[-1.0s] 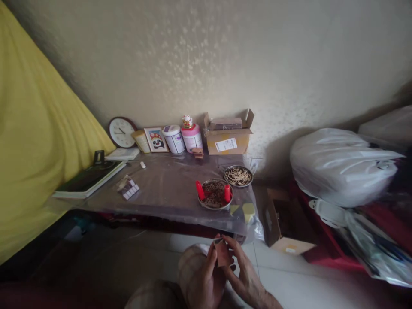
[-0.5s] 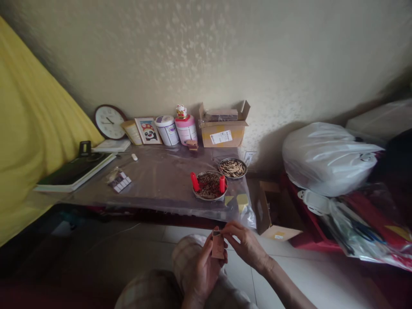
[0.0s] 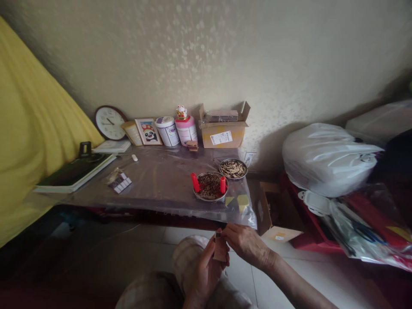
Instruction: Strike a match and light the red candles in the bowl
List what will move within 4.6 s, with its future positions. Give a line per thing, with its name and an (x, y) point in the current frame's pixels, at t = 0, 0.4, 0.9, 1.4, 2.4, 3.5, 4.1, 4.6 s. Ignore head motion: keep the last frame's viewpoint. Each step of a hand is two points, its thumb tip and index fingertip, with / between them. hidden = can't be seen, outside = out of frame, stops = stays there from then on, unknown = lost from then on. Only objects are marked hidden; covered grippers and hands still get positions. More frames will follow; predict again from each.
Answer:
left hand: (214, 241)/(221, 236) (215, 241)/(224, 243) (215, 244)/(220, 231) (214, 243)/(220, 233) (214, 245)/(216, 230) (212, 245)/(215, 233) (213, 244)/(218, 235) (222, 249)/(223, 236)
right hand: (225, 234)/(225, 240) (226, 234)/(225, 238) (231, 234)/(229, 237) (231, 236)/(224, 241) (225, 231)/(224, 237) (224, 269)/(223, 237) (226, 256)/(225, 240) (234, 252)/(232, 237)

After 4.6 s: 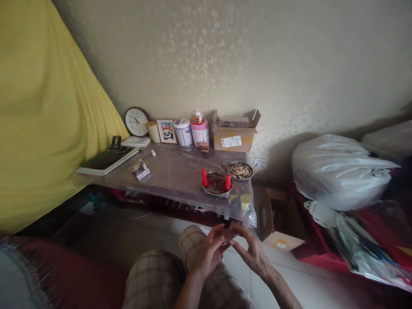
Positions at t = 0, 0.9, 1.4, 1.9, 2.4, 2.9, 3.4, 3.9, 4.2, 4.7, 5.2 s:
small brown matchbox: (227, 235) (230, 235) (232, 228) (237, 217) (234, 216) (238, 216) (235, 220) (235, 218) (232, 219) (232, 228) (229, 231)
wooden matchstick: hidden hidden hidden hidden (255, 207) (261, 203) (266, 200) (258, 220) (258, 201) (267, 193) (259, 187)
left hand: (222, 236)/(224, 226) (225, 236)/(227, 230) (226, 230)/(227, 228) (229, 218)/(232, 213) (228, 219)/(232, 214) (232, 219)/(234, 216) (230, 221)/(231, 218) (232, 219)/(233, 214) (229, 220)/(230, 217) (229, 227)/(227, 225) (223, 231)/(222, 227)
right hand: (232, 240)/(232, 229) (237, 236)/(235, 231) (242, 231)/(239, 227) (253, 223)/(247, 220) (261, 216)/(257, 214) (254, 221)/(248, 218) (271, 206)/(267, 204) (258, 226)/(253, 222) (262, 206)/(258, 204) (273, 198)/(269, 197) (265, 192)/(260, 192)

